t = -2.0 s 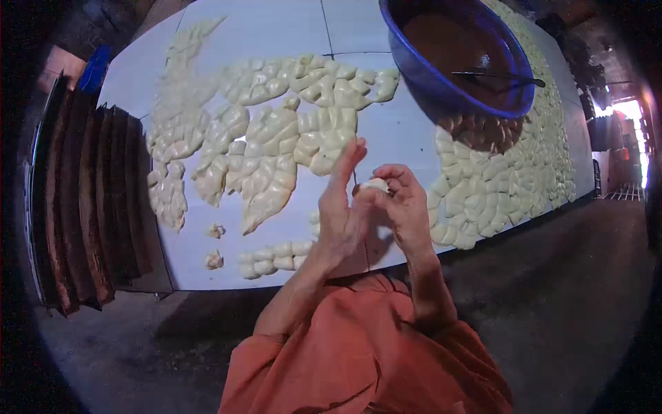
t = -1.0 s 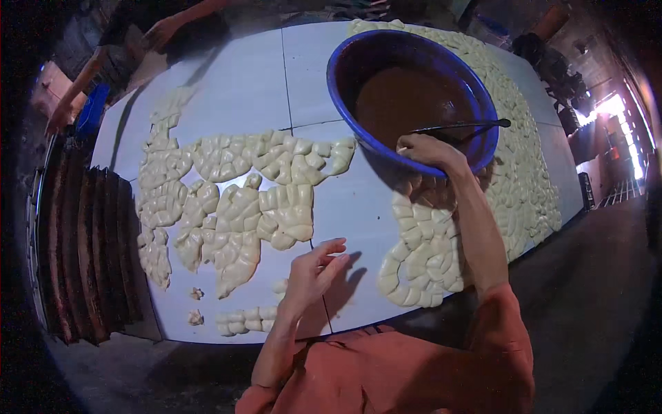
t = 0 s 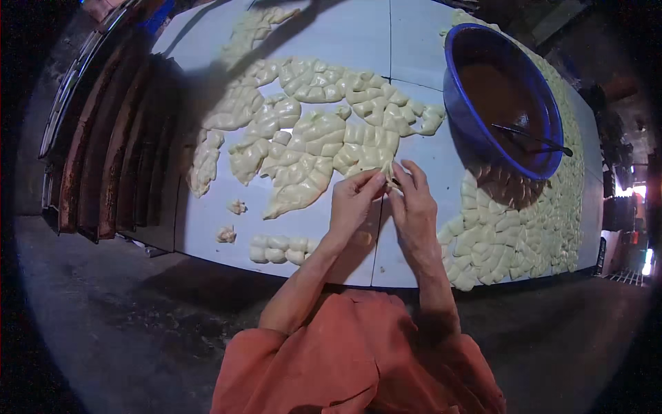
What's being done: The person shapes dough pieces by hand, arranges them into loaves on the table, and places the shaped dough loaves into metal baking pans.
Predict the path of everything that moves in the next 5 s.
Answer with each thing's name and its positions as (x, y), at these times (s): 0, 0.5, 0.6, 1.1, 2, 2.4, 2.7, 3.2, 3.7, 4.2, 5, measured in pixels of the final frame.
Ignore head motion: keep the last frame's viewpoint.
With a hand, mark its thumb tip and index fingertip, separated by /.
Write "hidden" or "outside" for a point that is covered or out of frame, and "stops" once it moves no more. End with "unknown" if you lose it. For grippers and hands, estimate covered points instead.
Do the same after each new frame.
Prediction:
pale dough piece: (389, 177) (392, 188) (391, 186) (381, 192) (361, 228) (359, 230) (362, 224) stops
pale dough piece: (225, 235) (225, 235) (225, 235) (225, 235) (225, 235) (225, 235) (225, 235) (224, 230) (228, 220) (243, 219) (245, 217)
left hand: (380, 172)/(385, 169) (382, 170)/(388, 169) (385, 173)/(390, 170) (375, 186)/(378, 177) (344, 236)/(341, 199) (342, 239)/(350, 222) (339, 254)/(348, 205) (232, 235)/(225, 223) (221, 226)/(222, 210) (238, 227)/(238, 210) (238, 221)/(239, 214)
right hand: (393, 189)/(397, 162) (394, 180)/(390, 178) (395, 178)/(389, 177) (381, 201)/(387, 183) (370, 228)/(371, 217) (358, 242)/(362, 221) (357, 239)/(369, 208) (232, 231)/(222, 209) (237, 224)/(234, 214) (243, 210)/(246, 205) (241, 215)/(243, 211)

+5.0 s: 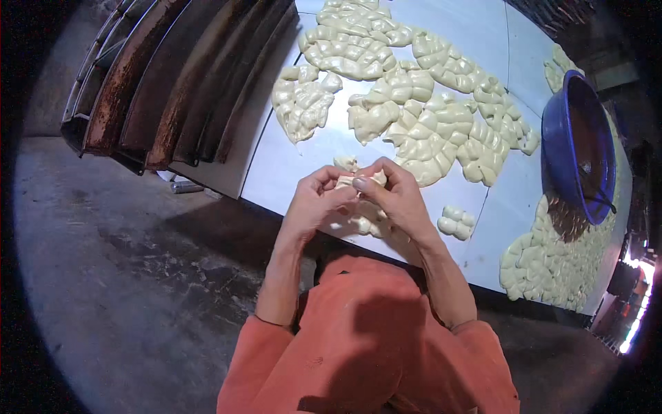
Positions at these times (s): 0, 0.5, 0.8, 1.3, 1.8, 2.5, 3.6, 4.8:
pale dough piece: (362, 181) (380, 229) (415, 186) (438, 196) (519, 216) (565, 176) (501, 187) (487, 230)
small dough scrap: hidden (305, 169) (326, 180) stops
left hand: (352, 183)/(349, 175) (323, 170)/(319, 163) (335, 190)/(317, 155) (427, 202)/(421, 182) (530, 242)/(530, 179) (506, 216)/(504, 199) (505, 189)/(501, 179) (483, 221)/(482, 195)
right hand: (363, 178)/(362, 173) (371, 232)/(361, 223) (430, 170)/(410, 160) (437, 192)/(433, 182) (528, 210)/(524, 200) (566, 178)/(564, 176) (499, 198)/(504, 185) (491, 239)/(496, 226)

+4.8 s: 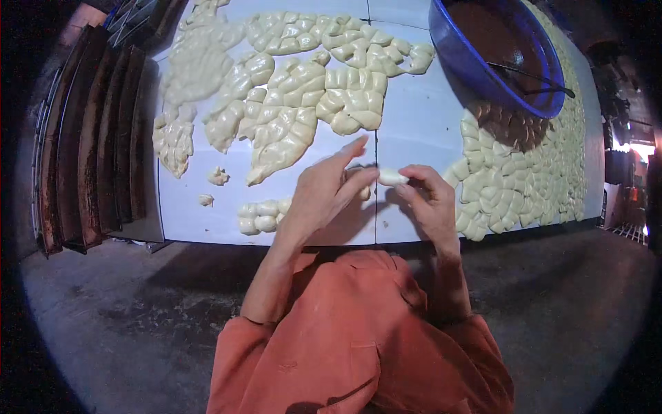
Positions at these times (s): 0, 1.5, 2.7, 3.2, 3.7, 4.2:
pale dough piece: (392, 178) (382, 189) stops
pale dough piece: (218, 176) (218, 176) (230, 188) (241, 161) (289, 166) (395, 149)
left hand: (370, 172)/(363, 143) (212, 198)/(203, 189) (230, 200)/(212, 169) (232, 198)/(192, 167) (280, 180)/(266, 146) (428, 160)/(395, 102)
right hand: (399, 186)/(401, 169) (234, 186)/(226, 169) (223, 186)/(227, 179) (236, 161)/(235, 144) (290, 158)/(295, 149) (425, 120)/(415, 111)

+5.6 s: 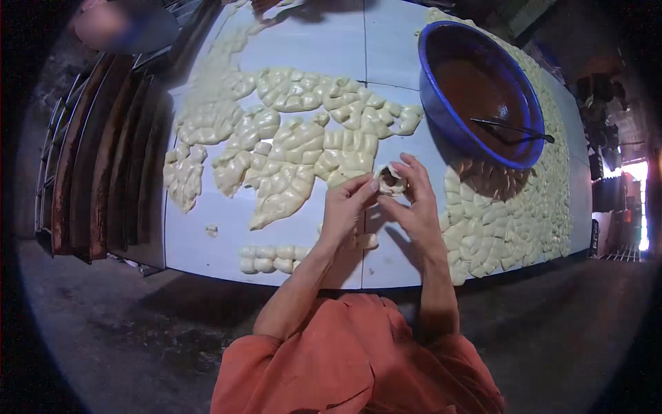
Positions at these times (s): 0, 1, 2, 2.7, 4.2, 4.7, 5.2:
pale dough piece: (390, 179) (374, 209) (359, 239) hidden hidden hidden (367, 227)
pale dough piece: hidden hidden hidden (207, 169) (286, 180) (371, 185) (465, 153)
left hand: (375, 179)/(377, 173) (371, 201)/(379, 191) (350, 239)/(360, 206) (198, 201)/(193, 194) (279, 182)/(285, 168) (353, 187)/(334, 147) (432, 214)/(431, 189)
right hand: (386, 194)/(393, 163) (374, 194)/(382, 190) (364, 247)/(362, 226) (224, 172)/(222, 159) (288, 186)/(300, 159) (369, 188)/(376, 169) (477, 139)/(473, 136)

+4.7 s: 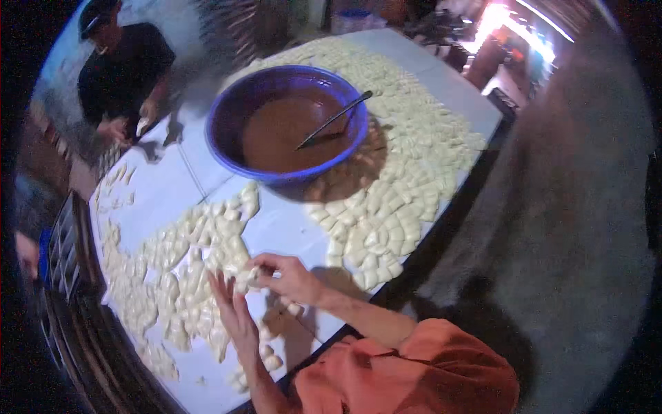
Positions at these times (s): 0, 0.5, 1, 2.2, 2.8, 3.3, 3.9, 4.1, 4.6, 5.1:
pale dough piece: (249, 277) (286, 202) (298, 160) (264, 265) (266, 273) (302, 285) (304, 297) stops
left hand: (236, 290)/(213, 268) (320, 252)/(306, 233) (291, 269)/(286, 258) (246, 257)/(252, 252) (259, 276)/(258, 261) (279, 289)/(267, 275) (256, 330)/(242, 317) (195, 358)/(192, 354) (150, 354)/(146, 350) (146, 338)/(142, 333)
right hand: (256, 277)/(250, 260) (286, 179)/(285, 177) (292, 161)/(295, 160) (259, 261)/(256, 253) (258, 264)/(261, 257) (306, 286)/(298, 271) (299, 278)/(297, 270) (226, 317)/(223, 308) (148, 331)/(141, 321) (137, 331)/(138, 323)

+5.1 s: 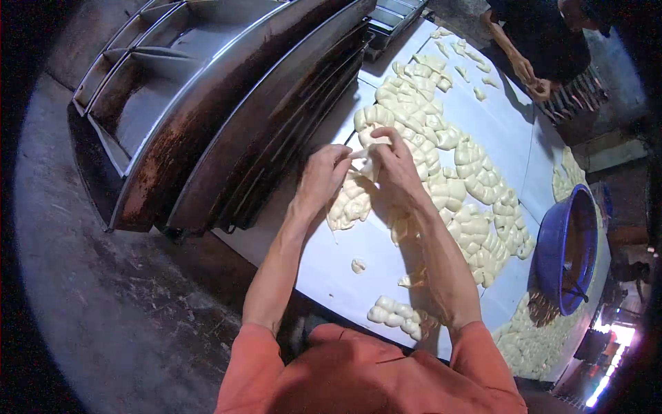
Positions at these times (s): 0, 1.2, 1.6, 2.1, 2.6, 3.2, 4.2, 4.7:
pale dough piece: (363, 157) (520, 277) (544, 294) (553, 268) (542, 292) (502, 300) (504, 316) (497, 321)
left hand: (348, 158)/(347, 147) (512, 273)/(513, 241) (531, 312)/(533, 263) (514, 306)/(513, 293) (528, 283)/(529, 281) (507, 279)/(502, 272) (504, 304)/(503, 300) (497, 305)/(492, 296)
right hand: (366, 149)/(369, 146) (506, 272)/(512, 261) (557, 287)/(555, 280) (550, 266)/(546, 264) (549, 285)/(547, 277) (501, 289)/(503, 279) (504, 300)/(506, 302) (493, 323)/(495, 314)

